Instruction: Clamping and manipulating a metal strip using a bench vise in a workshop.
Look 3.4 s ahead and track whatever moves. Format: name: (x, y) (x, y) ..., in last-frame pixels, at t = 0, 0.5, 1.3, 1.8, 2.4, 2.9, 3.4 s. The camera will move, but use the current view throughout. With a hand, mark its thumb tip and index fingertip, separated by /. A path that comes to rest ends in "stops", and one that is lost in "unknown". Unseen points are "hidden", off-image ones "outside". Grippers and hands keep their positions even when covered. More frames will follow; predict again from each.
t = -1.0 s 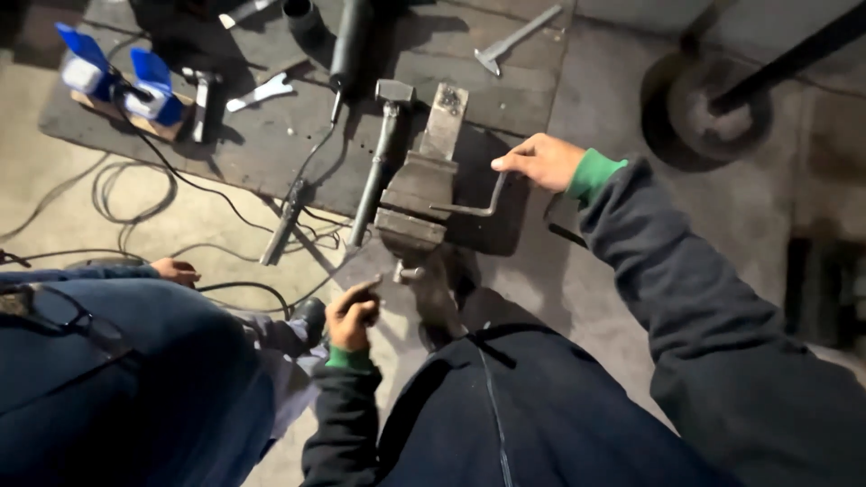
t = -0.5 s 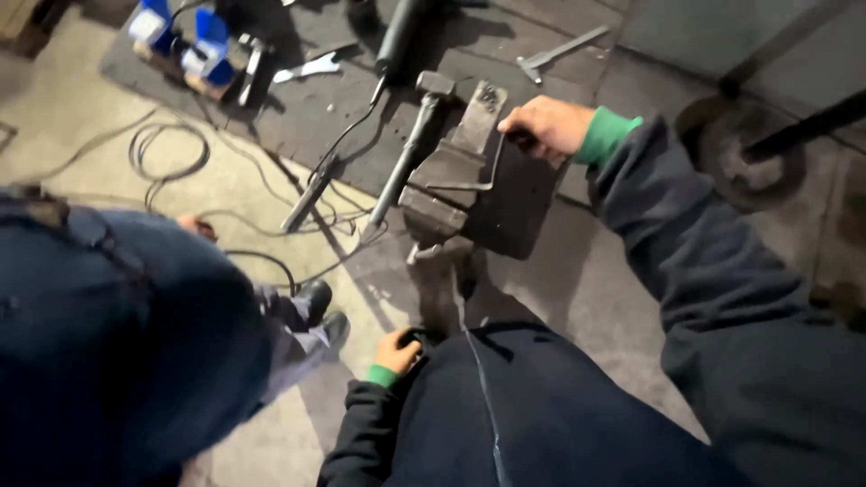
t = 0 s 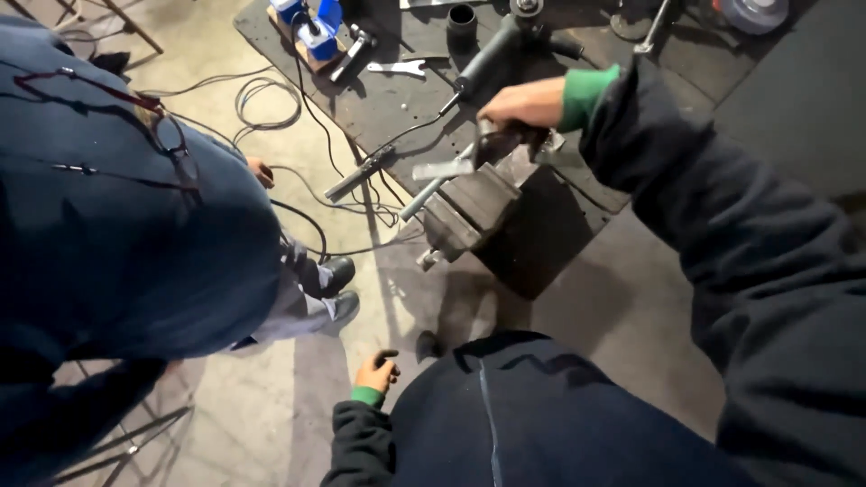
bent metal strip: (479, 149) (480, 152) (489, 162) (485, 161) (557, 170) (602, 206) (561, 198)
left hand: (392, 360)/(398, 351) (417, 392)/(423, 386) (412, 415)/(418, 411) (415, 416)/(421, 413) (420, 394)/(422, 395) (439, 351)/(437, 348) (462, 306)/(457, 296)
right hand: (491, 126)/(484, 134) (524, 154)/(487, 140) (517, 181)/(509, 181) (511, 174)/(503, 173) (591, 168)/(568, 179) (615, 207)/(613, 226) (586, 218)/(592, 217)

